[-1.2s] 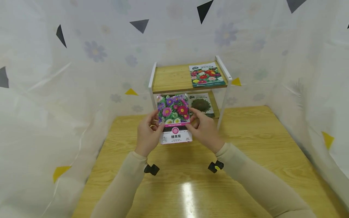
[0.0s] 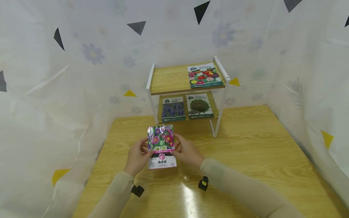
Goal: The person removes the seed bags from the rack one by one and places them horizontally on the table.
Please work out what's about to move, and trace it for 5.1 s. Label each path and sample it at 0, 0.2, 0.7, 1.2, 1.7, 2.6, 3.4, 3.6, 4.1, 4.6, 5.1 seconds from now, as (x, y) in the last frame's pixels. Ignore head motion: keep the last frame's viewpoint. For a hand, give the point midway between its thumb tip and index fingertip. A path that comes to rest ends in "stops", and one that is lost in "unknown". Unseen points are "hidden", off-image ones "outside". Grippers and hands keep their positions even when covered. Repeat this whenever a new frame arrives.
pink and white aster seed bag: (161, 147) (159, 152) (155, 158) (151, 162) stops
left hand: (153, 145) (151, 149) (148, 155) (146, 159) (146, 160) (146, 163) (148, 152) (150, 149) (157, 134) (169, 113) (182, 91)
right hand: (174, 143) (171, 148) (166, 155) (162, 160) (163, 162) (161, 164) (169, 156) (172, 152) (185, 136) (199, 114) (213, 84)

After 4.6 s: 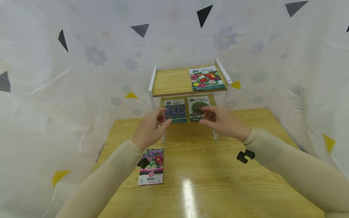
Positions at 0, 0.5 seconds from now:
left hand: (171, 115) (185, 93)
right hand: (202, 116) (216, 87)

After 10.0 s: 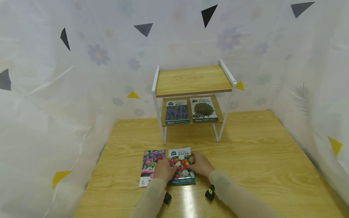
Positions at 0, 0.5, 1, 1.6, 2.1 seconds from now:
left hand: (176, 166) (176, 167) (174, 163) (173, 139) (180, 119)
right hand: (190, 159) (190, 160) (192, 158) (194, 134) (190, 115)

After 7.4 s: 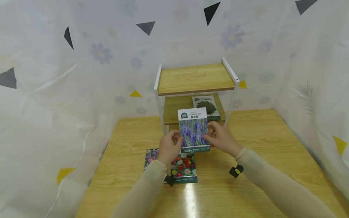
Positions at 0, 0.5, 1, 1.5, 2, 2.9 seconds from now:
purple lavender seed bag: hidden (201, 136) (208, 142) (211, 150) (212, 158) (212, 161)

